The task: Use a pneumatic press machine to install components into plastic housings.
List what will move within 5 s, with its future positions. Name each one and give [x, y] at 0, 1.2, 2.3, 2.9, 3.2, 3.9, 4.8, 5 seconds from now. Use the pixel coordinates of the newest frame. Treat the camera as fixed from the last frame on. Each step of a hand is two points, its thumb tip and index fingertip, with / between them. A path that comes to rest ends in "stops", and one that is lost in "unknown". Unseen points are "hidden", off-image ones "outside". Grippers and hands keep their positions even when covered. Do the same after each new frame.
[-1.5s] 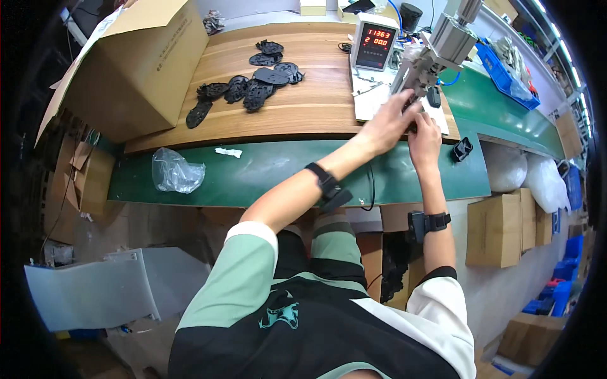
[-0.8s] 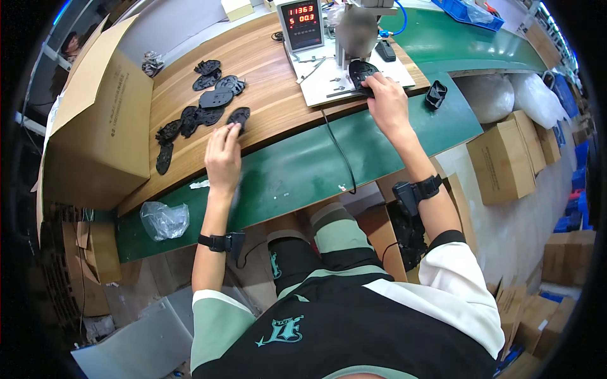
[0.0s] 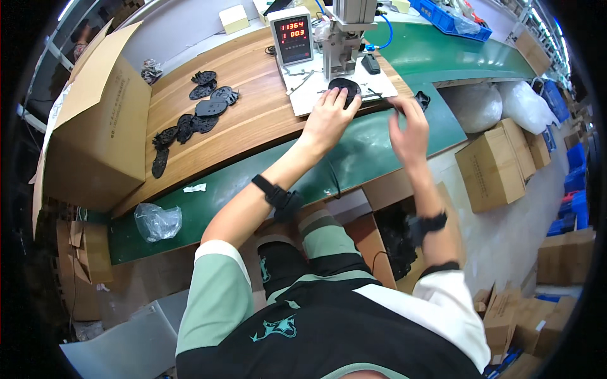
black oval plastic housing: [344, 92] [344, 80] [352, 86] [355, 85] [410, 164] [394, 240] hidden hidden
black oval plastic housing: [211, 108] [211, 108] [228, 107] [302, 110] [336, 90] [348, 89] [345, 84] [352, 84]
left hand: [343, 112]/[356, 94] [353, 102]/[362, 72] [233, 111]/[228, 102] [301, 128]/[314, 112] [335, 107]/[352, 93] [348, 106]/[362, 94] [349, 105]/[359, 81] [352, 108]/[361, 79]
right hand: [396, 113]/[393, 101] [365, 112]/[360, 90] [364, 109]/[357, 97] [363, 101]/[361, 89] [412, 175]/[415, 165] [393, 243]/[395, 240] [358, 111]/[354, 82] [366, 108]/[358, 88]

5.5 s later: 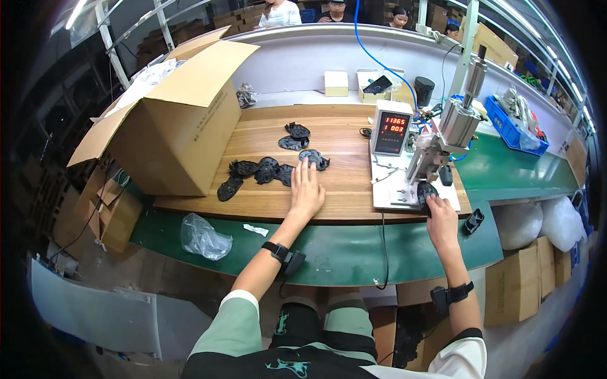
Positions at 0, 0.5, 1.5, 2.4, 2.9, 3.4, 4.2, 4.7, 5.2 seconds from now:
black oval plastic housing: [428, 195] [431, 197] [433, 194] [419, 193] [420, 192] [420, 193] [419, 192] [433, 211] [444, 305]
black oval plastic housing: [286, 174] [298, 177] [297, 181] [309, 189] [321, 192] [348, 204] [352, 197] [409, 202] [428, 194]
left hand: [320, 184]/[315, 164] [324, 191]/[322, 180] [320, 191]/[321, 183] [313, 195]/[313, 191] [317, 196]/[317, 185] [336, 222]/[346, 203] [332, 208]/[349, 194] [387, 216]/[406, 206] [415, 207]/[432, 200]
right hand: [434, 216]/[430, 201] [434, 220]/[432, 200] [439, 211]/[433, 194] [422, 216]/[417, 198] [422, 212]/[418, 196] [422, 210]/[417, 199] [421, 212]/[415, 198] [433, 233]/[434, 217] [436, 322]/[444, 306]

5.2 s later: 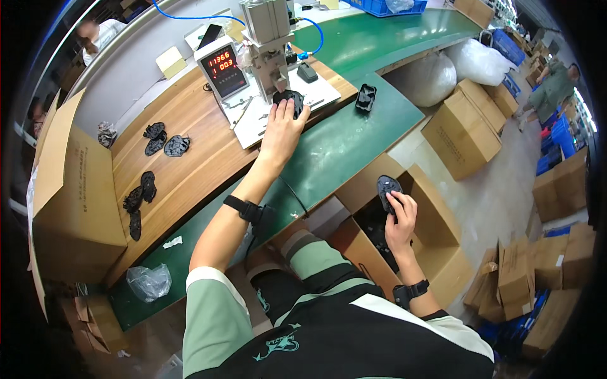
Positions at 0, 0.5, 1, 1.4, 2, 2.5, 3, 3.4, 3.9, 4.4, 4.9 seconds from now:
black oval plastic housing: [288, 102] [287, 102] [290, 100] [287, 101] [291, 105] [295, 103] [292, 104] [296, 100] [396, 214] [393, 230] hidden
black oval plastic housing: [176, 146] [176, 146] [176, 146] [176, 146] [171, 150] [206, 171] [207, 174] [265, 120] [284, 107] [284, 104] [292, 103]
left hand: [291, 121]/[304, 103] [291, 117]/[304, 101] [291, 117]/[303, 102] [289, 120]/[295, 102] [209, 143]/[191, 131] [228, 191]/[220, 171] [212, 192]/[213, 173] [273, 142]/[278, 120] [290, 126]/[298, 107] [287, 120]/[296, 102] [301, 118]/[308, 101]
right hand: [394, 212]/[389, 195] [388, 214]/[385, 196] [373, 242]/[372, 241] [347, 171]/[344, 150] [302, 124]/[290, 106] [305, 120]/[294, 105] [303, 121]/[292, 107] [311, 112]/[301, 100] [396, 217]/[397, 209] [391, 232]/[392, 226] [387, 240]/[388, 236]

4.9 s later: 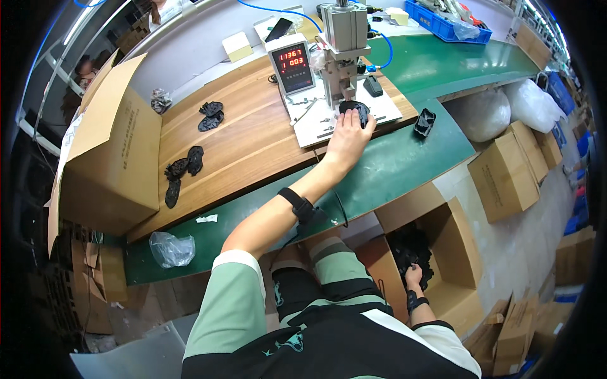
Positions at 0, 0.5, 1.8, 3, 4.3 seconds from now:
black oval plastic housing: [354, 114] [351, 111] [349, 113] [347, 112] [406, 233]
black oval plastic housing: [194, 160] [194, 160] [194, 160] [245, 165] [349, 109]
left hand: [359, 129]/[368, 114] [354, 127]/[363, 111] [336, 134]/[337, 105] [248, 187]/[254, 167] [343, 129]/[360, 116]
right hand: [410, 266]/[412, 262] [407, 273]/[408, 271] [364, 131]/[354, 117] [350, 127]/[345, 124] [408, 243]/[406, 232]

